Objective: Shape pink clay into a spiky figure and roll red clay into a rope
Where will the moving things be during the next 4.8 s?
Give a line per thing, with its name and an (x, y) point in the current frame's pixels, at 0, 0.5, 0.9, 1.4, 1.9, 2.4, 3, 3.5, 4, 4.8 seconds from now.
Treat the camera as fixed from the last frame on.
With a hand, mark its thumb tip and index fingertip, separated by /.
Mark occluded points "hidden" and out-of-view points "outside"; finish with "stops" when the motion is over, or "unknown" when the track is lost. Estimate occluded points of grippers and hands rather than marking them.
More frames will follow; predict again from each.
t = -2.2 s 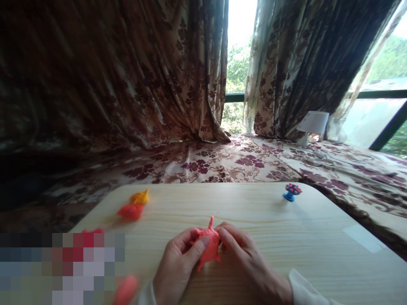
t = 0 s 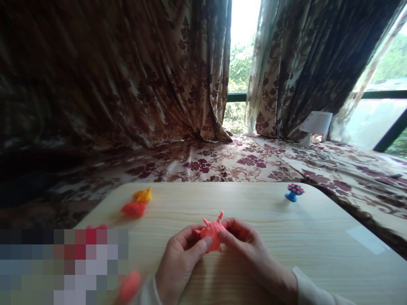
spiky pink clay figure: (213, 235) (216, 238) (217, 239) (217, 240) (218, 241) (214, 239) (216, 242) (216, 253) (215, 258) (216, 258)
left hand: (212, 237)/(212, 228) (216, 240)/(218, 237) (216, 241)/(219, 248) (216, 244)/(219, 246) (216, 244)/(221, 244) (212, 238)/(214, 231) (217, 241)/(219, 245) (214, 239)/(221, 241) stops
right hand: (219, 231)/(217, 234) (219, 232)/(217, 235) (219, 231)/(218, 240) (217, 236)/(219, 237) (221, 232)/(219, 235) (218, 232)/(210, 231) (217, 235)/(217, 240) (219, 240)/(216, 234) (217, 245)/(217, 243) (218, 245)/(219, 240)

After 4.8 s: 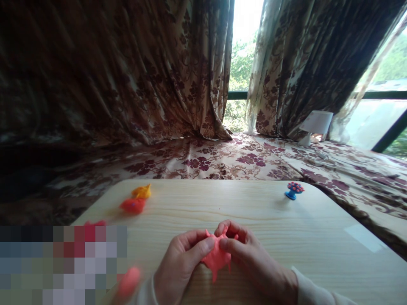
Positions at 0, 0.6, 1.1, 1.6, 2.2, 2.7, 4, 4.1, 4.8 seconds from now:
spiky pink clay figure: (216, 255) (214, 245) (218, 248) (218, 245) (215, 249) (210, 245) (209, 256) (208, 256) (208, 243)
left hand: (216, 237)/(224, 239) (208, 233)/(210, 233) (211, 240)/(214, 233) (210, 239)/(212, 234) (210, 234)/(214, 246) (210, 232)/(214, 244) (210, 232)/(215, 244) (210, 232)/(216, 243) (207, 229)/(208, 232)
right hand: (218, 241)/(219, 237) (219, 236)/(216, 233) (222, 235)/(217, 231) (222, 232)/(217, 228) (219, 235)/(214, 233) (215, 239)/(211, 244) (214, 246)/(210, 237) (214, 247)/(209, 237) (210, 244)/(208, 239)

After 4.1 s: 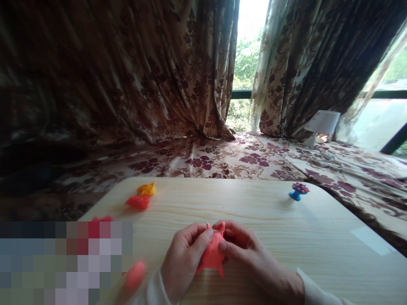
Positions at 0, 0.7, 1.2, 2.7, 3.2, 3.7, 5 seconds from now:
spiky pink clay figure: (213, 252) (213, 240) (211, 237) (217, 240) (219, 240) (219, 241) (231, 262)
left hand: (215, 230)/(220, 241) (211, 226)/(212, 229) (215, 232)/(216, 238) (204, 223)/(209, 217) (208, 225)/(210, 220) (196, 213)/(200, 211) (202, 220)/(218, 243)
right hand: (219, 244)/(213, 235) (215, 241)/(213, 236) (215, 237)/(214, 242) (224, 233)/(225, 246) (228, 232)/(225, 240) (227, 230)/(221, 236) (234, 244)/(225, 252)

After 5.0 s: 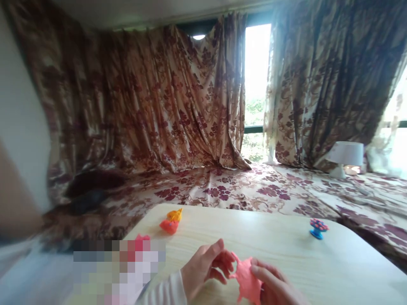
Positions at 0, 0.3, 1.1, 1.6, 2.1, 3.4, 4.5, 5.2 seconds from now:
spiky pink clay figure: (248, 280) (243, 274) (246, 261) (243, 262) (239, 259) (242, 257) (243, 258) (238, 260)
left hand: (223, 239)/(237, 265) (244, 271)/(242, 276) (245, 252)/(249, 257) (240, 254)/(244, 261) (239, 254)/(243, 259) (240, 256)/(244, 261) (239, 256)/(243, 261) (235, 252)/(243, 259)
right hand: (249, 263)/(242, 272) (246, 265)/(236, 269) (251, 258)/(248, 265) (249, 258)/(249, 274) (247, 260)/(248, 280) (246, 262)/(247, 282) (250, 256)/(252, 275) (251, 265)/(249, 261)

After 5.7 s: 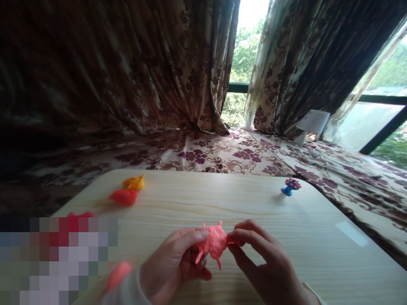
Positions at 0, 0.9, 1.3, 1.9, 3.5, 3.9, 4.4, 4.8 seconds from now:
spiky pink clay figure: (214, 241) (214, 242) (211, 238) (211, 237) (216, 240) (221, 234) (217, 225) (220, 229)
left hand: (209, 231)/(214, 243) (210, 230)/(217, 242) (207, 227)/(216, 235) (206, 226)/(212, 236) (217, 233)/(223, 237) (216, 236)/(216, 253) (211, 232)/(215, 246) (220, 238)/(219, 258)
right hand: (232, 245)/(225, 242) (233, 245)/(226, 249) (235, 241)/(234, 237) (235, 239)/(233, 239) (226, 244)/(217, 247) (229, 233)/(221, 241) (228, 239)/(218, 242) (223, 246)/(216, 247)

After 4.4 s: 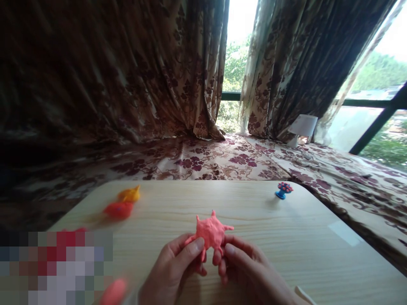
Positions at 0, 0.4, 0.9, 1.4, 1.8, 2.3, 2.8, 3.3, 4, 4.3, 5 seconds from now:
spiky pink clay figure: (211, 233) (214, 237) (215, 237) (214, 236) (214, 237) (213, 235) (214, 238) (213, 237) (207, 231) (210, 242) (210, 255)
left hand: (206, 240)/(210, 255) (214, 246)/(214, 267) (217, 250)/(217, 269) (214, 247)/(215, 267) (214, 248)/(217, 266) (211, 245)/(214, 266) (211, 247)/(213, 270) (210, 246)/(212, 268) (202, 239)/(203, 260) (202, 241)/(206, 261) (209, 246)/(212, 253)
right hand: (222, 247)/(214, 250) (217, 254)/(211, 256) (221, 251)/(220, 265) (223, 252)/(220, 266) (224, 250)/(224, 268) (221, 252)/(222, 271) (224, 239)/(225, 273) (225, 241)/(223, 271) (221, 243)/(218, 270) (228, 235)/(222, 250) (220, 247)/(219, 258)

